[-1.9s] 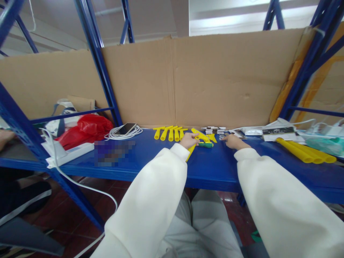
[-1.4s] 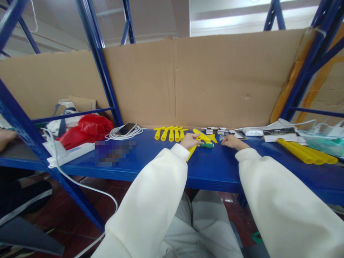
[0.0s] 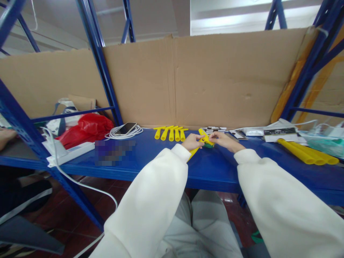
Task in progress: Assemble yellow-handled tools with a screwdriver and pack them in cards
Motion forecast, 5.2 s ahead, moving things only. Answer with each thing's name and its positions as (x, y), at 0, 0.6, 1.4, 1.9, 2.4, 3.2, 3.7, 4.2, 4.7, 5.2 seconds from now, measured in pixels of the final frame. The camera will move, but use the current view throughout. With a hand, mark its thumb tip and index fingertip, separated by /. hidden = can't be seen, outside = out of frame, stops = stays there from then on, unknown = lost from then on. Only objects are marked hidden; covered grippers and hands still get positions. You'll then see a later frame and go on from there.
left hand: (203, 145)/(206, 137) (203, 143)/(205, 132) (199, 149)/(205, 138) (201, 141)/(202, 130) (200, 138)/(195, 127) (201, 139)/(197, 128) (205, 140)/(204, 130) stops
right hand: (208, 140)/(209, 139) (207, 136)/(208, 138) (206, 138)/(206, 140) (215, 136)/(214, 137) (228, 142)/(222, 139) (227, 142)/(224, 140) (210, 133)/(213, 134) (208, 132)/(211, 132) (207, 132)/(210, 134) (206, 131)/(212, 131)

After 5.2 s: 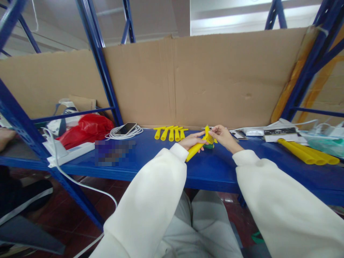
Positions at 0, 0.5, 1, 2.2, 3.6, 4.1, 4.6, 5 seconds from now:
green and yellow screwdriver: (207, 146) (206, 145) (208, 134) (216, 127) stops
left hand: (207, 142)/(206, 131) (201, 138)/(197, 129) (196, 137)/(193, 130) stops
right hand: (206, 131)/(212, 131) (205, 145)/(209, 146) (206, 130)/(211, 133) (221, 119)/(224, 125) (223, 115)/(223, 123) (225, 117)/(223, 125) (225, 116)/(225, 123) (223, 117)/(226, 125)

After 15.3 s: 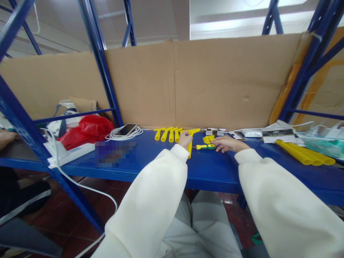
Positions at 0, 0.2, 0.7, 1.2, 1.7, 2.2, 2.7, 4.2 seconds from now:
black and white card sleeve: hidden hidden hidden hidden (214, 129) (213, 129) (206, 125) (198, 127)
right hand: (210, 144)/(211, 142) (211, 142)/(212, 142) (210, 143)/(211, 142) (213, 142)/(213, 142) (219, 132)/(218, 127) (218, 129)/(216, 131) (216, 126)/(214, 125) (201, 131)/(203, 133)

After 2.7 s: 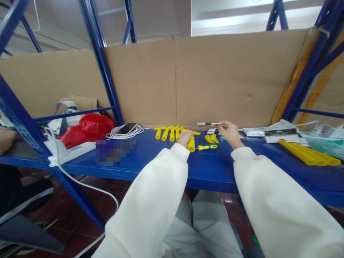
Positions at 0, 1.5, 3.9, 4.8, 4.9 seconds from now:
yellow-handled scraper: (191, 143) (191, 142) (209, 145) (212, 145) (213, 146)
black and white card sleeve: (208, 124) (199, 126) (199, 128) (196, 130) (195, 130)
left hand: (194, 133)/(195, 130) (192, 131)/(192, 131) (189, 119)/(195, 124) (193, 133)/(194, 129) (193, 133)/(193, 128)
right hand: (218, 125)/(216, 124) (203, 131)/(205, 132) (206, 131)/(206, 131) (201, 135)/(207, 133) (200, 139)/(204, 134)

